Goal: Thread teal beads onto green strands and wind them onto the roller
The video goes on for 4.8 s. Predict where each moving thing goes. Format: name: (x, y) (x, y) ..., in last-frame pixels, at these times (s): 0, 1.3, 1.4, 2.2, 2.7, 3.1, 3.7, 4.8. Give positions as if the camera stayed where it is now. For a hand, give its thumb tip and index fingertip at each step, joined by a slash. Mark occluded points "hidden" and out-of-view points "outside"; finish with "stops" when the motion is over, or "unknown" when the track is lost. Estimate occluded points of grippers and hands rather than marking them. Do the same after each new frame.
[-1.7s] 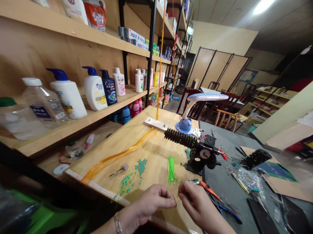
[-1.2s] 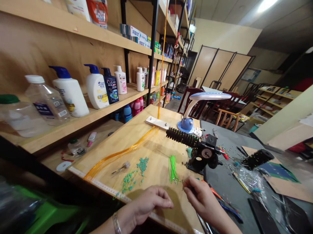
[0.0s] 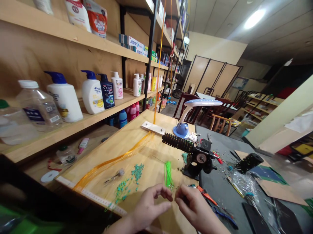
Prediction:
thin line with small metal swivel: (174, 198) (179, 189) (179, 189) (178, 201) (177, 197) (174, 200) (174, 199) (174, 198)
left hand: (169, 206)/(172, 197) (166, 216)/(164, 215) (166, 216)/(164, 215) (176, 203)/(176, 204) (176, 199)/(173, 200) (172, 207)/(168, 208) (161, 214)/(158, 220) (163, 207)/(161, 213)
right hand: (178, 199)/(178, 205) (181, 189)/(184, 197) (181, 189)/(185, 197) (183, 203)/(182, 206) (179, 201)/(177, 198) (177, 196)/(177, 202) (177, 194)/(178, 201) (178, 193)/(179, 200)

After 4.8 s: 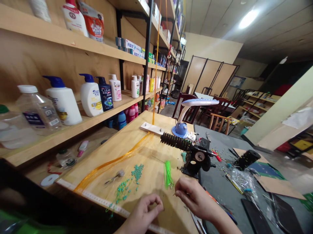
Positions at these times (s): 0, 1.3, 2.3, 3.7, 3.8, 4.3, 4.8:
thin line with small metal swivel: (174, 195) (172, 192) (172, 192) (174, 189) stops
left hand: (163, 204)/(161, 210) (173, 195)/(172, 201) (164, 203)/(165, 201) (172, 195)/(175, 193) (172, 193)/(175, 194) (172, 194)/(173, 197) (167, 197)/(170, 199)
right hand: (177, 191)/(178, 197) (173, 191)/(175, 197) (174, 187)/(176, 194) (175, 186)/(175, 192) (176, 188)/(175, 193) (175, 188)/(175, 194) (176, 185)/(176, 190)

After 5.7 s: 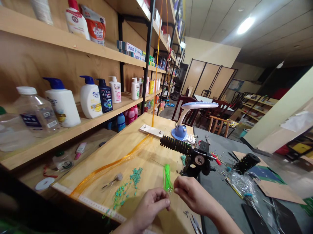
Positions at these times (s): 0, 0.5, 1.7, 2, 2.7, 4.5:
black winder crank handle: (211, 169) (211, 169) hidden hidden (217, 171) (217, 162)
thin line with small metal swivel: (173, 192) hidden hidden hidden (169, 152) hidden
right hand: (176, 189)/(177, 194) (192, 175)/(187, 171) unknown

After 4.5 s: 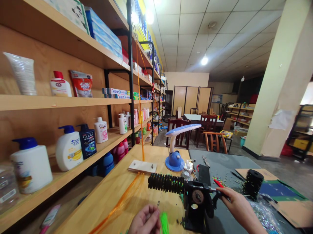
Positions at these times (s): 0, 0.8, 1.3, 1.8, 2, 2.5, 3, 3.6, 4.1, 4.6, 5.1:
black winder crank handle: (217, 194) (217, 194) (216, 192) (213, 187) (213, 193) (204, 200) stops
right hand: (220, 194)/(214, 190) (221, 193)/(214, 190) (220, 192)/(213, 189) (216, 190)/(209, 188) (215, 192)/(209, 192) (191, 208)/(188, 205) (164, 194)/(163, 201) (164, 196)/(161, 202) (164, 194)/(162, 199) (164, 197)/(161, 201) (165, 194)/(162, 200)

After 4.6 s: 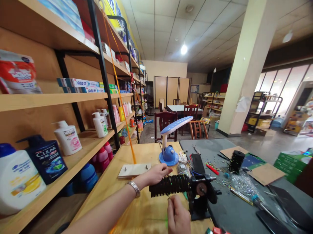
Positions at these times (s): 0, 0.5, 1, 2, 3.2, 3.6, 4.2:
right hand: (170, 201)/(167, 205) (171, 197)/(169, 205) (171, 194)/(170, 203) (170, 193)/(170, 202) unknown

